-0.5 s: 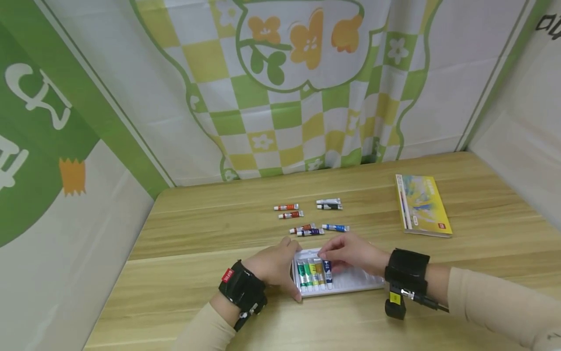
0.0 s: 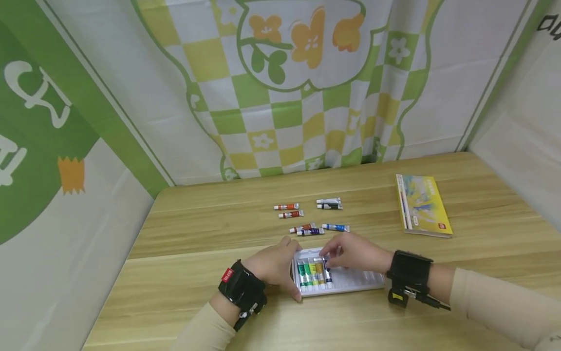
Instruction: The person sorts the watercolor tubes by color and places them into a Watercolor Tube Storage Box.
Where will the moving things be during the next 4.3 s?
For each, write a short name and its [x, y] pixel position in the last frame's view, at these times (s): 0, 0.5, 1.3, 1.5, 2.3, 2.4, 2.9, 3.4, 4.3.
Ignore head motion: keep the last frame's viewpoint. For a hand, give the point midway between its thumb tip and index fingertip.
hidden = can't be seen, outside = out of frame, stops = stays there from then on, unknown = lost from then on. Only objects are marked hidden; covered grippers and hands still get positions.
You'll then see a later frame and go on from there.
right hand: [316, 260] [316, 266] [316, 273] [316, 273] [318, 271] [318, 270] [324, 258] [325, 230] [329, 228]

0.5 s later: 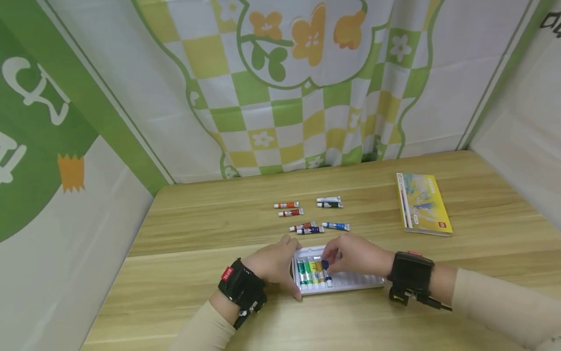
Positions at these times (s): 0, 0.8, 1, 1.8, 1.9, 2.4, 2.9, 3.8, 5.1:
right hand: [316, 265] [316, 272] [316, 271] [318, 270] [318, 269] [324, 257] [325, 228] [329, 227] [324, 214]

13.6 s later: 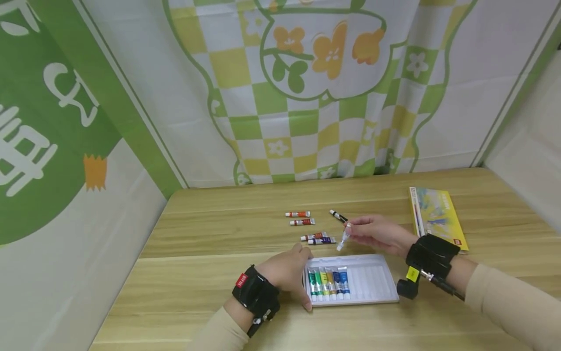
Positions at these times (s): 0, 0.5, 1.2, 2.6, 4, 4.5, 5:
white paint tube: [345, 237] [349, 240] [353, 273] [353, 283] stops
right hand: [337, 228] [337, 225] [337, 252] [338, 273] [340, 277] [341, 274] [338, 253]

